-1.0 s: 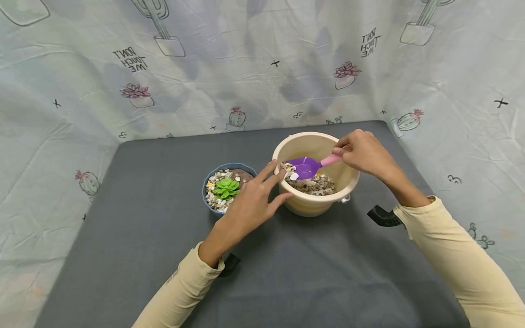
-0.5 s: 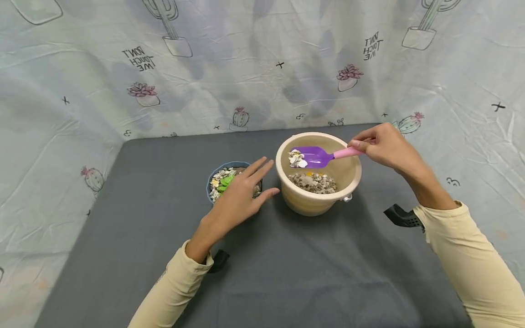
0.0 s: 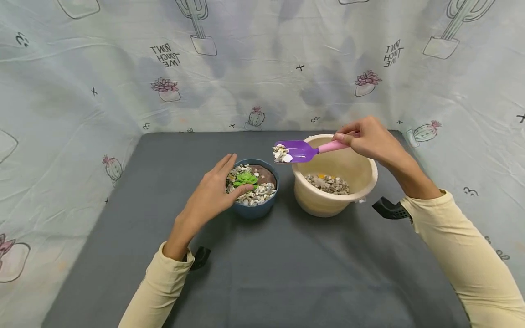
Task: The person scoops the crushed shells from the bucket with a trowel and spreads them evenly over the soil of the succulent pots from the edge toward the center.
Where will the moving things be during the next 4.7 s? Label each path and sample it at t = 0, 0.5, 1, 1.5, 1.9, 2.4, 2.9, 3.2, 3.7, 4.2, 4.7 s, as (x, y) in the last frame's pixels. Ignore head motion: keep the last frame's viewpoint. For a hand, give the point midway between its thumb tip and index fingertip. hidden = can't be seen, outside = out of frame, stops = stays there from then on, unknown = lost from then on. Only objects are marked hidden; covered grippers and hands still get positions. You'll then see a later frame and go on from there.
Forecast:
purple trowel with pink handle: (307, 151) (280, 156) (274, 152) (284, 145) (346, 147) (332, 165) (326, 169) (321, 173) (326, 173) (335, 165) (319, 154)
left hand: (241, 171) (240, 184) unknown
right hand: (332, 139) (301, 143) (288, 141) (307, 136) (373, 134) (344, 153) (335, 153) (330, 164) (343, 160) (363, 156) (348, 147)

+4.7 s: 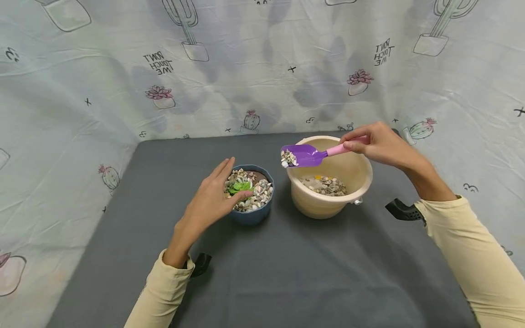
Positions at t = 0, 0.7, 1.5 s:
purple trowel with pink handle: (313, 155) (271, 156) (293, 139)
left hand: (240, 176) (234, 192) (236, 190)
right hand: (341, 146) (287, 145) (319, 126)

